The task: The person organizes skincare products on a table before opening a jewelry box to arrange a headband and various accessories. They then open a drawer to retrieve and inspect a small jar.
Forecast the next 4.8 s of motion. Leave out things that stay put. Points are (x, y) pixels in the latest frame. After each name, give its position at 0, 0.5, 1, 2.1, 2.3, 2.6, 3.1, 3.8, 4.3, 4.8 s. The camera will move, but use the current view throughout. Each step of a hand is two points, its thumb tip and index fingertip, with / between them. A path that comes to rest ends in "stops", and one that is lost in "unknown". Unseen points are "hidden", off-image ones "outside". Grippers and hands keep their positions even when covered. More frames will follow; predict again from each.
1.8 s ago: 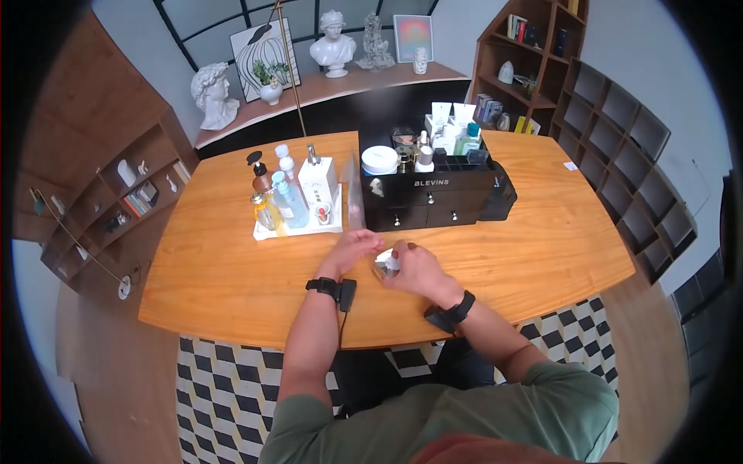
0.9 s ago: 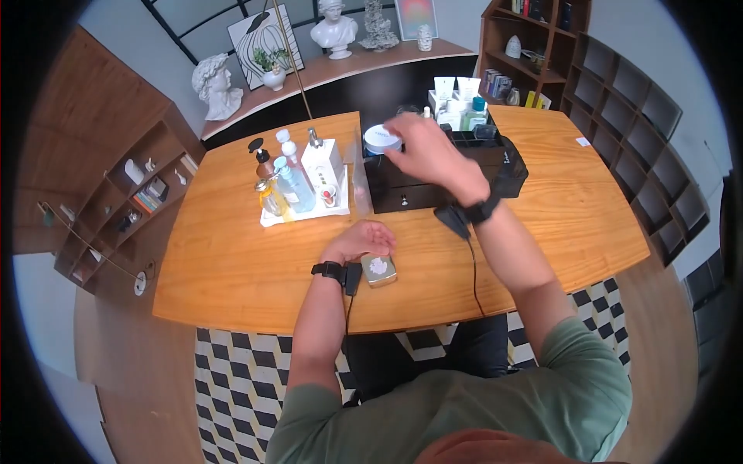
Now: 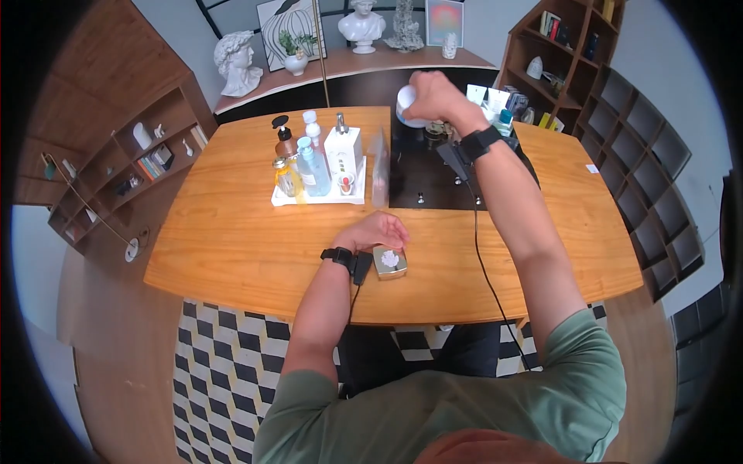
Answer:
square gold jar with white flower lid: (390, 262) (390, 262) (390, 262) (385, 247) stops
round white cream jar: (409, 107) (441, 220) (421, 252) (425, 247) stops
small white bottle: (456, 140) (456, 140) (456, 140) (456, 140) (456, 140) (457, 134) (459, 123) (457, 240) (452, 244) (449, 244)
left hand: (401, 246)/(407, 238) (402, 231)/(406, 231) (401, 225)/(406, 227) (390, 212)/(400, 220) (394, 216)/(402, 223) (394, 219)/(402, 223) (395, 219)/(403, 224) (396, 221)/(403, 223) (396, 233)/(403, 222) (383, 263)/(403, 231)
right hand: (409, 111)/(417, 90) (443, 230)/(444, 203) (421, 263)/(422, 238) (398, 251)/(394, 223) (450, 162)/(456, 149) (451, 136)/(467, 135) (460, 112)/(475, 113) (458, 235)/(466, 228) (450, 256)/(461, 229) (439, 261)/(452, 224)

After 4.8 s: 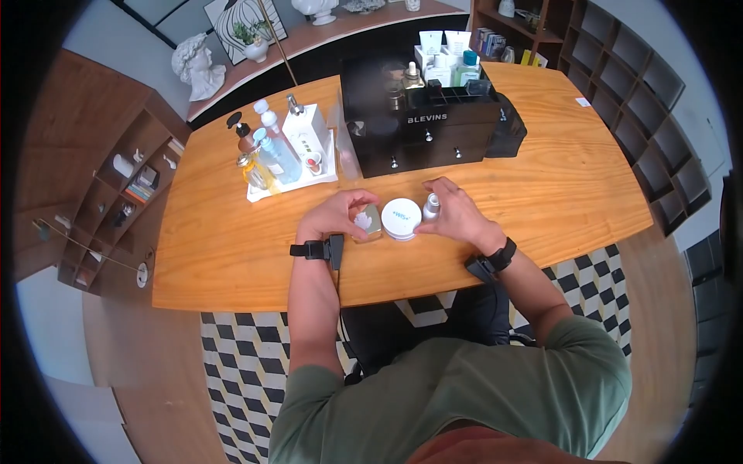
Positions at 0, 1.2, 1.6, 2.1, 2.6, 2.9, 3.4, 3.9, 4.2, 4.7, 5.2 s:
square gold dropper bottle: (412, 77) (412, 77) (410, 75) (408, 73) (448, 54) (481, 103) (464, 192) (452, 205) stops
left hand: (362, 241)/(378, 203) (368, 213)/(371, 195) (366, 204)/(366, 196) stops
right hand: (421, 229)/(429, 186) (441, 108)/(441, 77) (405, 77)/(409, 72) (403, 65)/(401, 56) (447, 28)/(445, 13) (479, 77)/(478, 64) (464, 179)/(460, 172) (452, 196)/(452, 190) (459, 189)/(453, 164) (391, 84)/(380, 74) (392, 88)/(386, 82)

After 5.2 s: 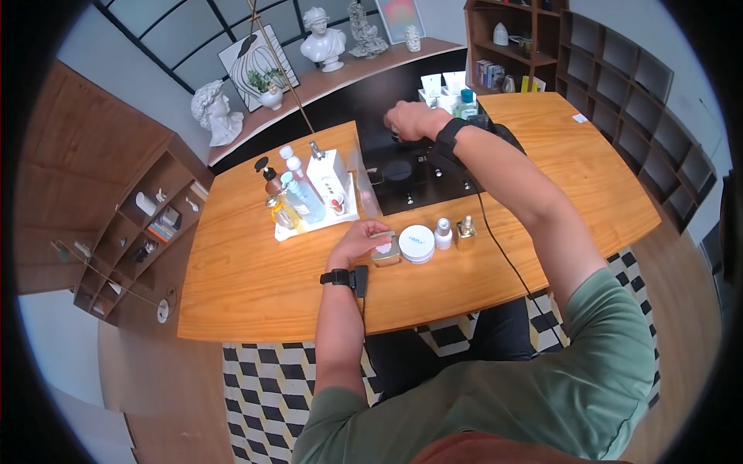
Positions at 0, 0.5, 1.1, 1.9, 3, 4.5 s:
small round gold-lidded jar: (397, 135) (447, 75) (493, 219) (484, 235) stops
black square compact with decorated lid: (402, 117) (402, 117) (402, 117) (402, 117) hidden (534, 181)
right hand: (402, 131)/(396, 126) (448, 68)/(459, 63) (488, 228)/(500, 218) (486, 172)/(484, 143) (406, 139)/(395, 120) (548, 196)/(541, 175)

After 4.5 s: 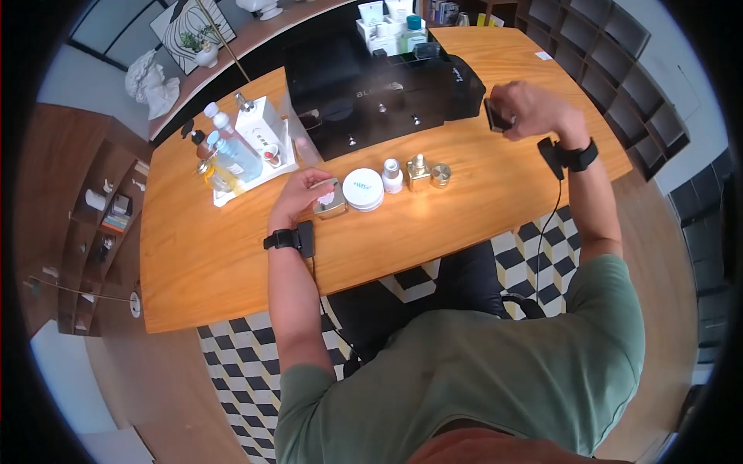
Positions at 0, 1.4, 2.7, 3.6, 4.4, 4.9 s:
black square compact with decorated lid: (497, 115) (459, 167) hidden (468, 166) stops
left hand: (333, 186)/(332, 178) (333, 187)/(331, 179) (331, 203)/(331, 178) (331, 213)/(334, 179) stops
right hand: (515, 132)/(506, 109) (464, 184)/(455, 155) (438, 190)/(430, 159) (428, 185)/(433, 170) (435, 19)/(427, 6) (406, 4)/(408, 6)

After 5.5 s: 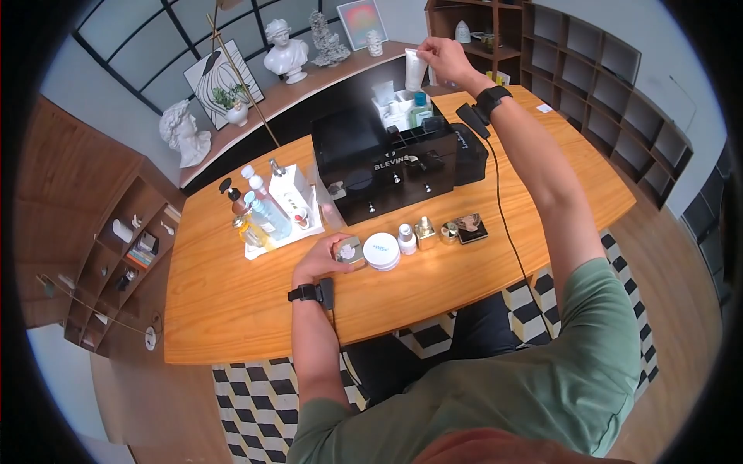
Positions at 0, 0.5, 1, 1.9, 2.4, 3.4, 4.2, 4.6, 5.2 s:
white cosmetic tube: (414, 70) (484, 89) (508, 181) (508, 187) stops
white tube with pale blue print: (384, 93) (384, 93) (384, 93) (384, 93) (384, 93) (434, 50) (536, 180) (527, 185) (525, 186)
right hand: (418, 53)/(422, 51) (495, 70)/(496, 68) (514, 166)/(512, 164) (515, 160)/(518, 146) (397, 77)/(389, 72) (453, 29)/(449, 27) (545, 162)/(539, 157) (537, 171)/(531, 165) (541, 173)/(535, 151)

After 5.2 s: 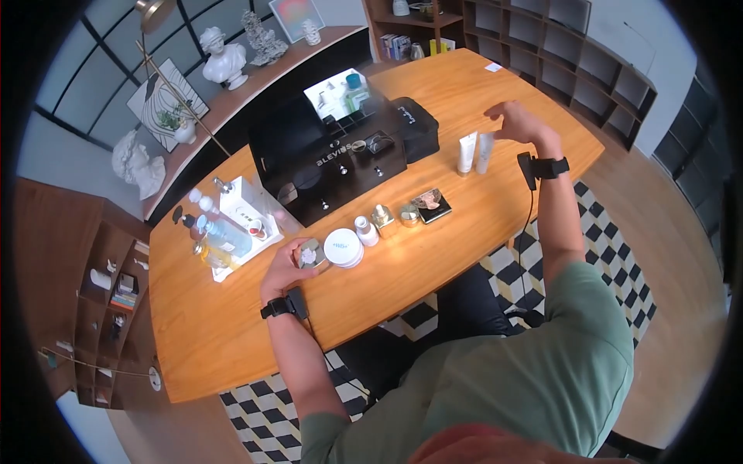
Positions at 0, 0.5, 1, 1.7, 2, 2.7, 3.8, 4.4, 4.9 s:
green bottle with teal cap: (356, 92) (356, 92) (356, 95) (353, 63) (371, 135) (391, 191) stops
white pump bottle: (332, 103) (332, 103) (332, 103) (332, 103) (332, 103) (332, 103) (332, 103) (332, 100) (383, 80)
right hand: (497, 136)/(488, 114) (371, 83)/(367, 71) (351, 81)/(354, 76) (362, 31)/(364, 19) (373, 109)/(369, 92) (392, 183)/(389, 171) (327, 94)/(314, 77) (320, 82)/(324, 82) (384, 53)/(381, 45)

